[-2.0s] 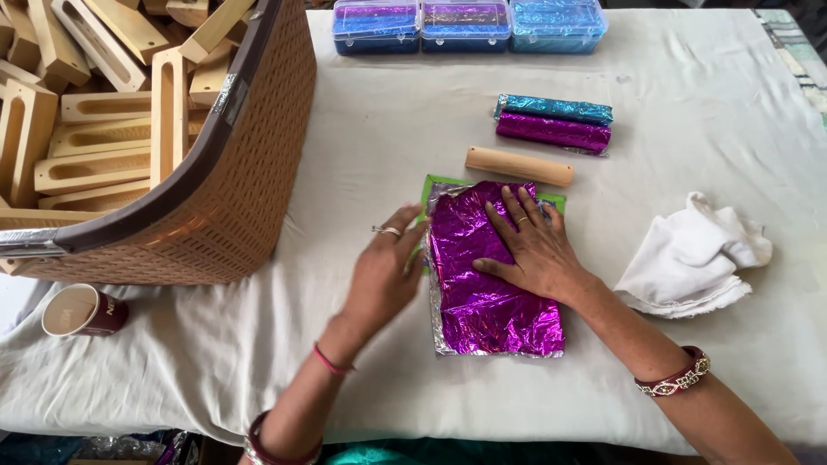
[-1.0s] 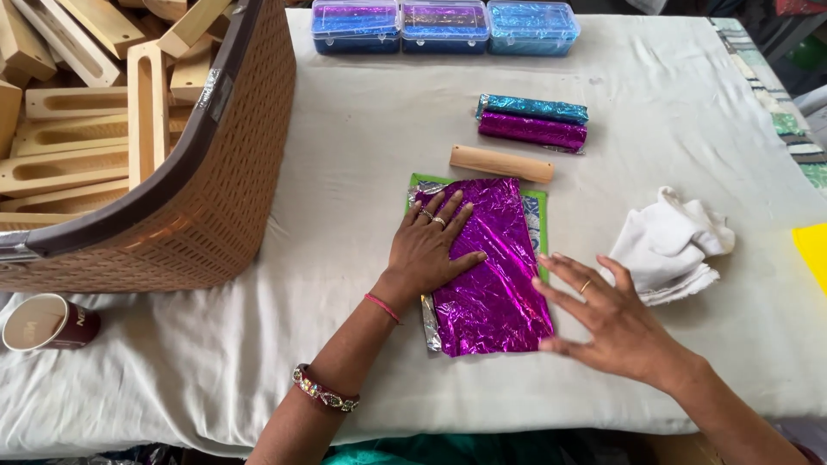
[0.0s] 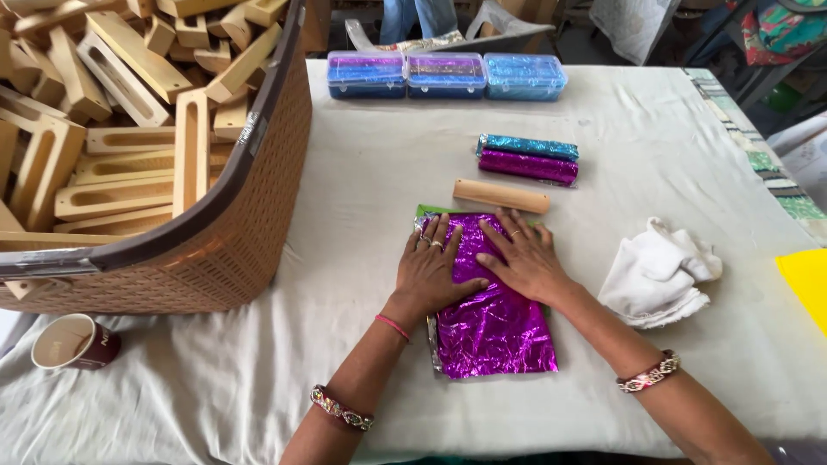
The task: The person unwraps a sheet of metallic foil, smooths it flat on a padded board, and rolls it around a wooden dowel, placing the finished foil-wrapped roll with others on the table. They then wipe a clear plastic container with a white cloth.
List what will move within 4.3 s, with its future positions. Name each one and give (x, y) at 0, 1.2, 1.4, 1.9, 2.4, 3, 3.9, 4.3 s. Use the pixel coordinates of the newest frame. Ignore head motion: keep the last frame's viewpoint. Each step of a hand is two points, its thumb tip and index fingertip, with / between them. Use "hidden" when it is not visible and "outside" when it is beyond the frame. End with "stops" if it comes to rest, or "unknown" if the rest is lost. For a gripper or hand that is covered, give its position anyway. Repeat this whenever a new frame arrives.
wooden dowel: (500, 195) (496, 193) (497, 195) (500, 190) (413, 273) (472, 226) (469, 233) (468, 232)
left hand: (488, 284)/(457, 223) (490, 286)/(456, 223) (490, 286)/(457, 223) (490, 285)/(457, 221) (473, 270)/(456, 221) (462, 285)/(416, 211) (411, 227)/(416, 213) (410, 225)/(417, 215)
right hand: (482, 258)/(484, 221) (497, 212)/(496, 182) (497, 213)/(494, 183) (503, 208)/(502, 177) (434, 289)/(419, 247) (478, 243)/(472, 214) (482, 253)/(472, 217) (485, 245)/(476, 220)

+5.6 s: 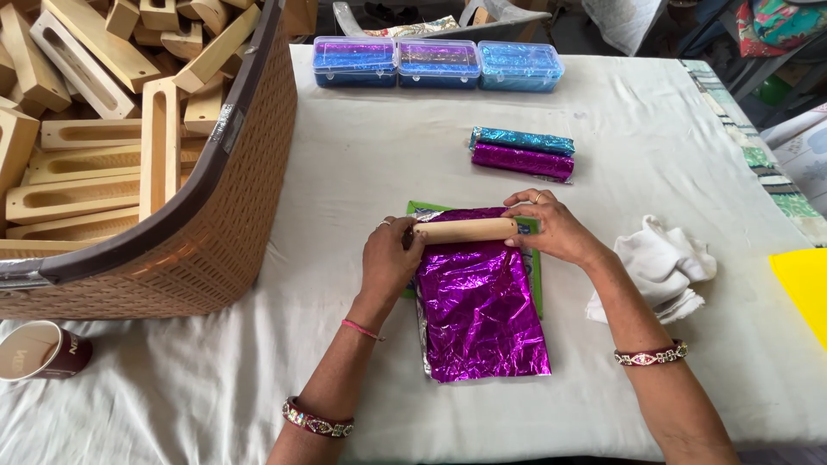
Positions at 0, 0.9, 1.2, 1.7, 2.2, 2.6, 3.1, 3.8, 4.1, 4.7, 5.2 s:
left hand: (423, 232)/(414, 223) (425, 237)/(415, 223) (429, 248)/(412, 201) (442, 254)/(443, 234) (430, 255)/(442, 231) (441, 248)/(430, 246) (444, 265)/(432, 239) (438, 257)/(426, 236) (436, 264)/(425, 238) (417, 261)/(410, 229) (438, 259)/(433, 228)
right hand: (506, 248)/(503, 223) (490, 235)/(485, 210) (492, 247)/(490, 226) (493, 258)/(494, 238) (496, 242)/(493, 229) (497, 259)/(493, 236) (497, 262)/(496, 235) (501, 256)/(498, 228) (502, 258)/(499, 227) (502, 253)/(495, 227) (503, 259)/(503, 236)

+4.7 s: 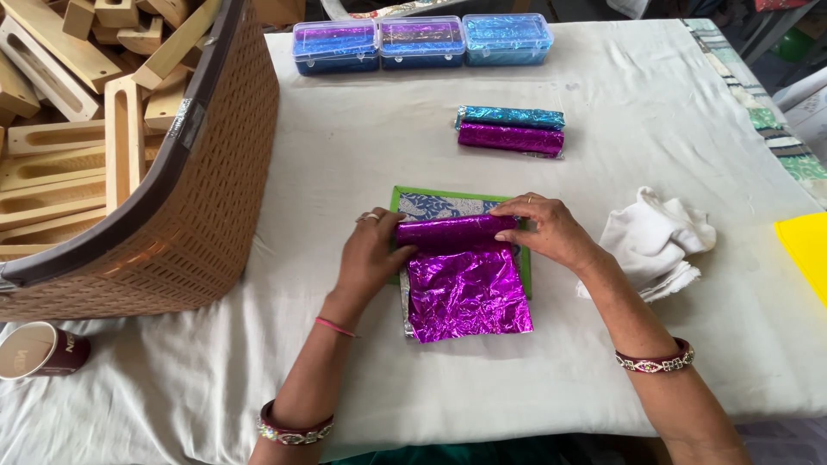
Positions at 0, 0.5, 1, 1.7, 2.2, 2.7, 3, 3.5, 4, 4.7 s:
left hand: (412, 250)/(403, 218) (432, 248)/(426, 216) (427, 250)/(426, 225) (432, 257)/(430, 236) (428, 267)/(429, 242) (424, 268)/(419, 244) (417, 263)/(417, 240) (416, 268)/(415, 246) (458, 329)/(455, 298) (418, 268)/(422, 246)
right hand: (498, 239)/(490, 212) (500, 245)/(499, 222) (503, 236)/(494, 215) (499, 262)/(505, 240) (487, 255)/(482, 236) (482, 270)/(488, 249) (476, 268)/(478, 240) (477, 261)/(474, 241) (473, 269)/(475, 243) (473, 279)/(484, 256)

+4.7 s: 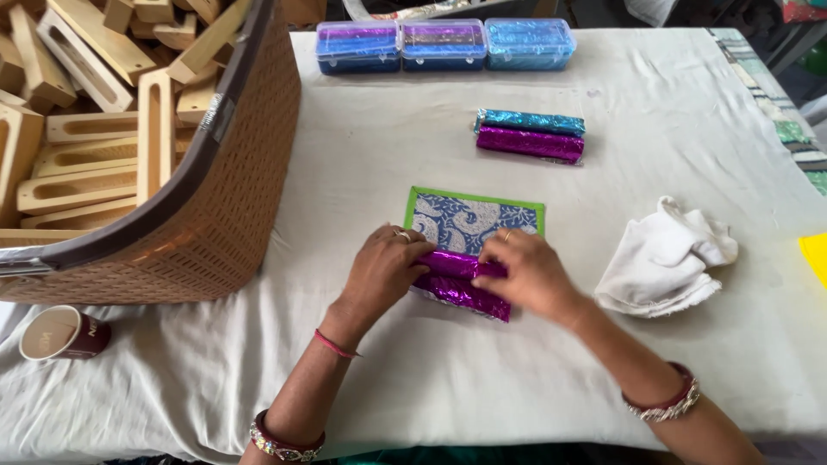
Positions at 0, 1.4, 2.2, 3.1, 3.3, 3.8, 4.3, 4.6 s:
purple metallic foil sheet: (463, 280) (440, 273) (440, 283) (512, 184) (521, 170) (522, 154) (525, 149) (527, 150)
left hand: (427, 268)/(432, 246) (411, 269)/(408, 248) (412, 299)/(408, 264) (408, 263)/(399, 233) (406, 264)/(400, 237) stops
right hand: (482, 280)/(494, 257) (476, 291)/(483, 267) (466, 310)/(469, 276) (531, 210)/(532, 184) (540, 192)/(541, 165) (537, 172)/(534, 147) (547, 178)/(547, 142) (593, 230)/(616, 191)

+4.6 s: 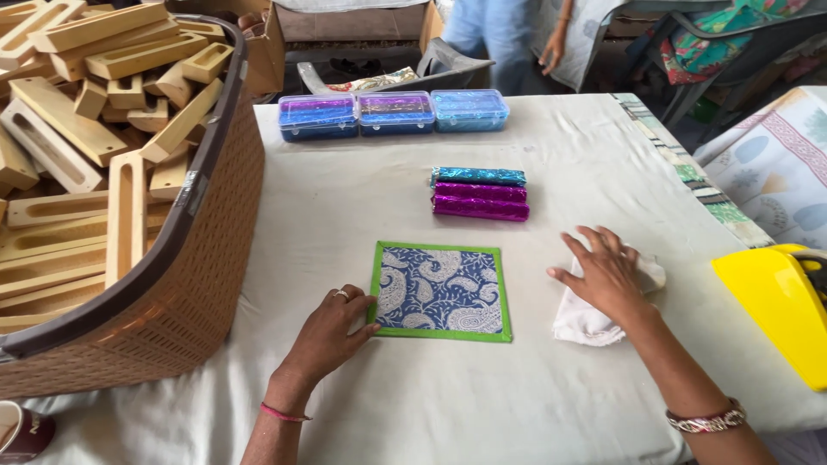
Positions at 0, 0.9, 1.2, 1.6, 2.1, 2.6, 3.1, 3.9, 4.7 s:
white cloth: (606, 297) (645, 290) (603, 236) (600, 233) (624, 217) (624, 217) (624, 217) (624, 217) (595, 242)
empty clear plastic container: hidden hidden hidden hidden hidden outside outside outside (432, 283)
left hand: (378, 326)/(374, 302) (378, 327)/(373, 301) (378, 328)/(373, 303) (375, 331)/(370, 304) (381, 326)/(376, 299) (346, 279)/(340, 276) (366, 285)/(361, 277) (386, 285)/(381, 278) (407, 342)/(376, 245)
right hand: (551, 275)/(566, 238) (645, 281)/(625, 258) (597, 230)/(589, 211) (562, 240)/(568, 222) (543, 259)/(550, 235) (691, 401)/(681, 382) outside outside (563, 247)/(591, 202)

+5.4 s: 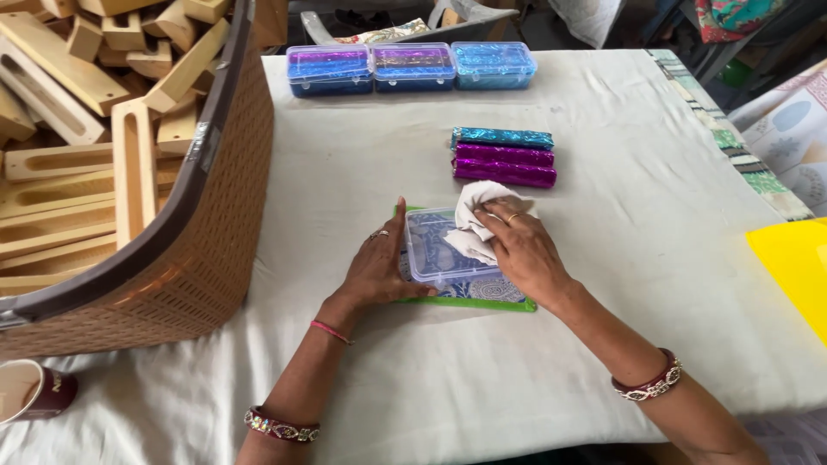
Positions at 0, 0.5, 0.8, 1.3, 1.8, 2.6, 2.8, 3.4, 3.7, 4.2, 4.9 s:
white cloth: (485, 222) (435, 235) (503, 259) (455, 222) (474, 265) (539, 225) (534, 230) (565, 222) (529, 239) (488, 249) (455, 273)
empty clear plastic container: (456, 243) (470, 239) (462, 245) (465, 246) (465, 243) (472, 248) (493, 252) (498, 247) (461, 252) (428, 225) (414, 203)
left hand: (434, 300)/(397, 196) (428, 295)/(387, 196) (433, 297)/(394, 197) (432, 302)/(393, 198) (431, 296)/(393, 197) (457, 257)/(401, 198) (484, 284)/(449, 205) (474, 281)/(440, 207) (429, 237)/(402, 203) (382, 226)/(373, 223) (390, 224)/(384, 221)
right hand: (496, 235)/(482, 210) (437, 264)/(420, 240) (511, 269)/(489, 259) (441, 233)/(430, 219) (471, 280)/(453, 265) (552, 227)/(554, 203) (545, 249)/(532, 226) (571, 213)/(554, 201) (527, 224)/(513, 209) (490, 248)/(492, 224) (463, 287)/(454, 258)

